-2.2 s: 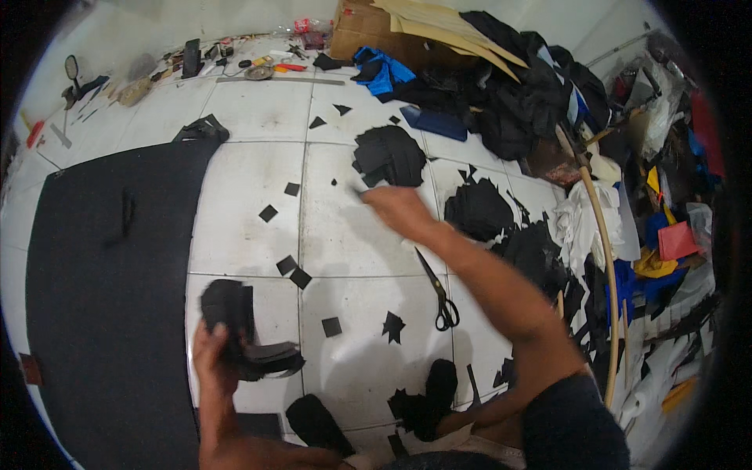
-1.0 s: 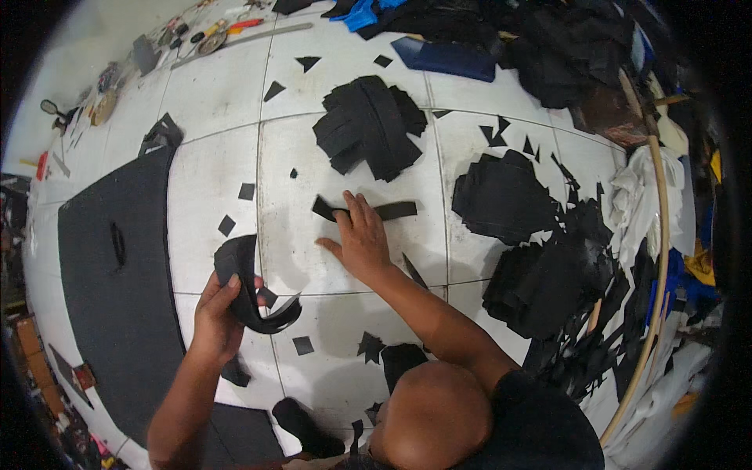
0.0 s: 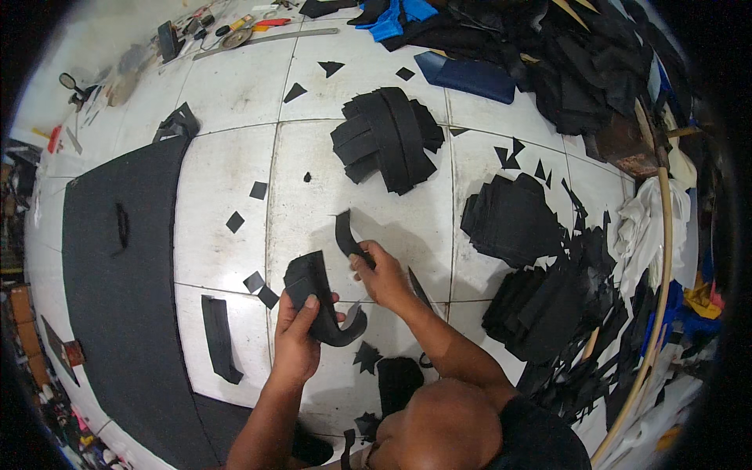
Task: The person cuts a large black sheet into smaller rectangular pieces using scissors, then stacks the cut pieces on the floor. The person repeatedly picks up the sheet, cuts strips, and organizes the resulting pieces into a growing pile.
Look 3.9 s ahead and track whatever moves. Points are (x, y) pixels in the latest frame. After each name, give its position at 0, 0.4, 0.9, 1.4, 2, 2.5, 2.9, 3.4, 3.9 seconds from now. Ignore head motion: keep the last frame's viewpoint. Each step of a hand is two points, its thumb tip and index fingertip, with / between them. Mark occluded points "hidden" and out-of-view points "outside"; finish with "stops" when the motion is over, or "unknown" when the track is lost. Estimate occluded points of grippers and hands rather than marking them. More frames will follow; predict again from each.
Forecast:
bundle of black fabric strips: (315, 301) (311, 289) (313, 293) (319, 264) (317, 273) stops
single black fabric strip: (350, 241) (331, 264) (326, 269) (369, 261) (371, 241) (367, 186) (365, 164) hidden hidden
left hand: (313, 298)/(311, 279) (303, 281)/(306, 265) (302, 286)/(307, 271) (301, 232)/(300, 231) (347, 221)/(352, 225) (361, 160)/(361, 155) (378, 122)/(374, 115) (356, 124)/(342, 118) (237, 307)/(232, 297)
right hand: (352, 260)/(357, 255) (334, 297)/(324, 290) (334, 302)/(326, 298) (373, 253)/(368, 250) (375, 234)/(368, 229) (414, 153)/(428, 150) (407, 150)/(425, 148) (409, 149)/(425, 147) (318, 279)/(336, 255)

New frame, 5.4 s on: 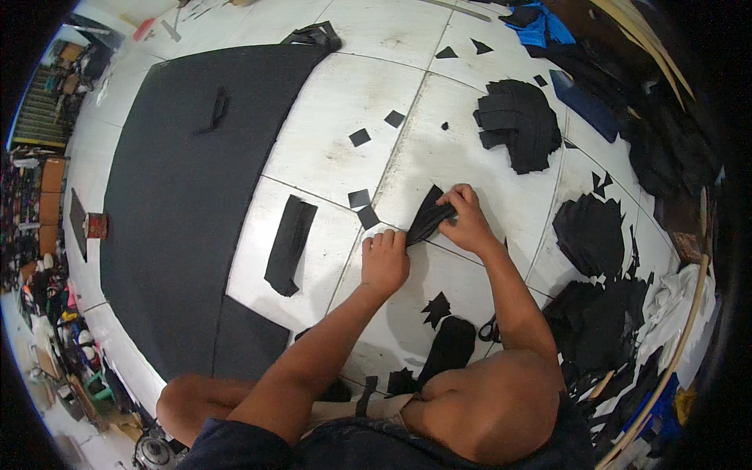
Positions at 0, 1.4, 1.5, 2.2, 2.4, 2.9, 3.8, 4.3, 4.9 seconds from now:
bundle of black fabric strips: (427, 219) (432, 244) (432, 245) (436, 250) (438, 251) (439, 254) (547, 185) (549, 76) (535, 101)
bundle of black fabric strips: (289, 244) (293, 242) (293, 242) (299, 242) (300, 241) (302, 244) (387, 147) (450, 105) (463, 143)
left hand: (403, 252)/(400, 236) (302, 262)/(275, 237) (302, 262)/(276, 238) (307, 257)/(284, 245) (309, 256)/(285, 243) (308, 247)/(303, 251) (389, 134)/(389, 133) (448, 109)/(443, 108) (455, 157)/(453, 151)
right hand: (448, 220)/(444, 196) (433, 240)/(425, 244) (433, 240)/(425, 244) (435, 249)/(427, 254) (435, 254)/(431, 257) (435, 259)/(434, 259) (548, 170)/(538, 160) (550, 82)/(543, 84) (545, 117)/(534, 95)

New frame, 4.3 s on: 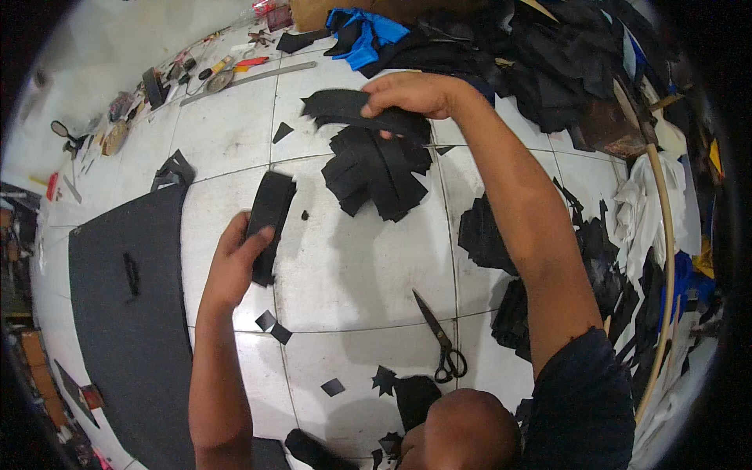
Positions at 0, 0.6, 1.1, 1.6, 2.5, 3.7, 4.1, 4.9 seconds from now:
bundle of black fabric strips: (364, 110) (379, 134) (372, 137) (373, 125) (373, 125) (373, 125) hidden hidden
bundle of black fabric strips: (269, 226) (306, 247) (347, 201) (384, 147) (386, 156) (374, 161) (374, 161) hidden
left hand: (271, 230)/(271, 225) (304, 266)/(304, 258) (342, 217)/(342, 210) (375, 153)/(379, 149) (374, 176)/(356, 150) (335, 153)/(323, 141) (194, 331)/(192, 320) (244, 448)/(229, 437)
right hand: (369, 117)/(368, 119) (396, 145)/(379, 124) (392, 141)/(373, 118) (400, 165)/(393, 124) (416, 165)/(414, 136) (413, 165)/(410, 139) (285, 251)/(274, 236) (349, 399)/(336, 389)

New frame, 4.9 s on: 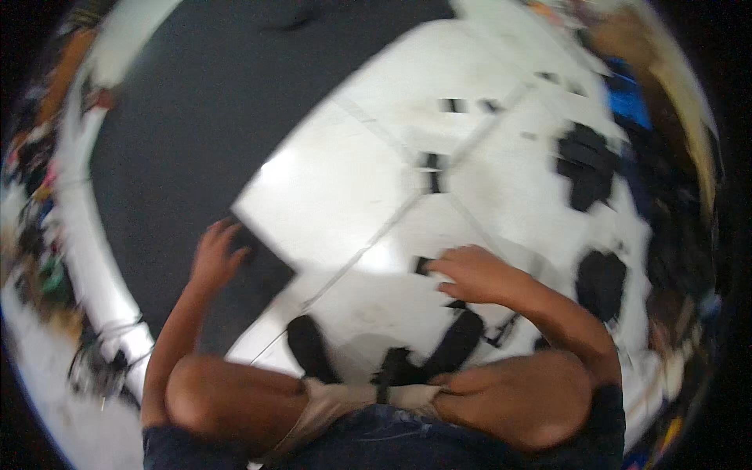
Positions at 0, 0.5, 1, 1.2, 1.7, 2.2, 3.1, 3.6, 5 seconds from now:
thick stack of black fabric strips: hidden (276, 252) (266, 238) (266, 238) (269, 241) (268, 242) (270, 240) (270, 241) (538, 196)
left hand: (242, 250)/(236, 226) (260, 249)/(239, 228) (256, 246)/(242, 227) unknown
right hand: (444, 290)/(437, 272) (302, 258)/(313, 229) (280, 267)/(294, 245) (281, 266)/(293, 244) (275, 265)/(292, 245) (272, 266)/(287, 250) (268, 271)/(279, 257) (273, 267)/(285, 257) (547, 206)/(532, 180)

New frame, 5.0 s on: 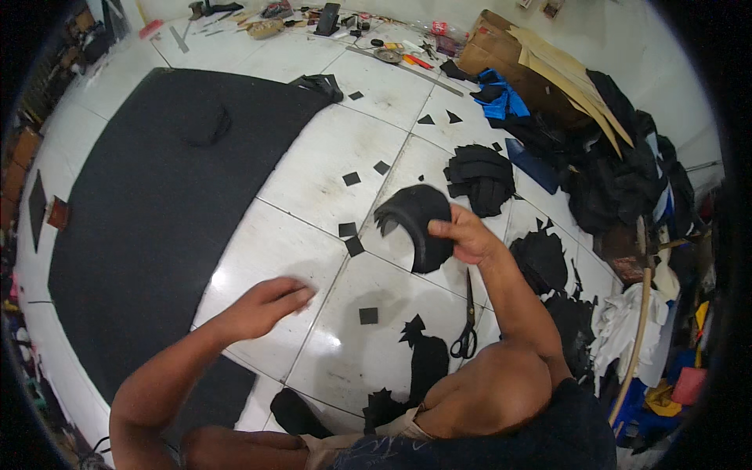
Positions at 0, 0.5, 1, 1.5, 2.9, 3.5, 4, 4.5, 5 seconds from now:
thick stack of black fabric strips: (421, 220) (450, 219) (456, 232) (460, 235) (451, 246) (495, 175) stops
left hand: (307, 290)/(309, 287) (396, 223)/(400, 212) (388, 228)/(390, 218) (410, 230)/(426, 251) (399, 231)/(409, 251) (363, 260)/(363, 264) (369, 262)/(370, 265) (462, 185)/(464, 170) (463, 186)/(469, 160)
right hand: (431, 224)/(417, 211) (458, 225)/(436, 214) (470, 232)/(451, 225) (458, 237)/(445, 228) (452, 240)/(439, 238) (492, 174)/(488, 179) (486, 174)/(496, 176) (486, 171)/(487, 176) (486, 176)/(494, 181)

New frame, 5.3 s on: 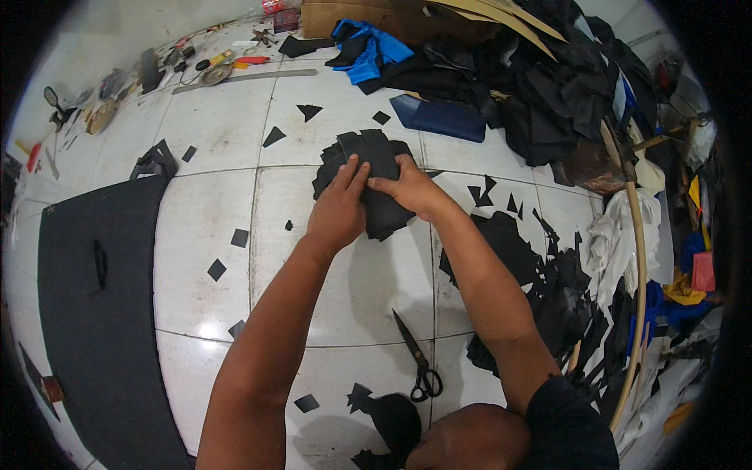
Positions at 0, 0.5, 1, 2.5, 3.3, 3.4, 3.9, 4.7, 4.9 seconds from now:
thick stack of black fabric strips: (377, 182) (377, 183) (376, 181) (331, 222) (331, 222) (331, 222) (331, 222) hidden hidden
thick stack of black fabric strips: outside outside outside outside outside outside outside (184, 424) (150, 362)
left hand: (353, 203)/(363, 163) (352, 206)/(363, 166) (353, 208)/(363, 166) outside/(209, 461) outside/(211, 456) outside/(211, 456) outside/(211, 457) (206, 466)/(191, 456) (201, 461)/(190, 452)
right hand: (372, 182)/(396, 161) (380, 174)/(396, 157) (375, 183)/(405, 162) (284, 385)/(259, 361) outside/(242, 457) outside/(241, 457) outside/(252, 465) (183, 421)/(190, 390) (157, 368)/(169, 328)

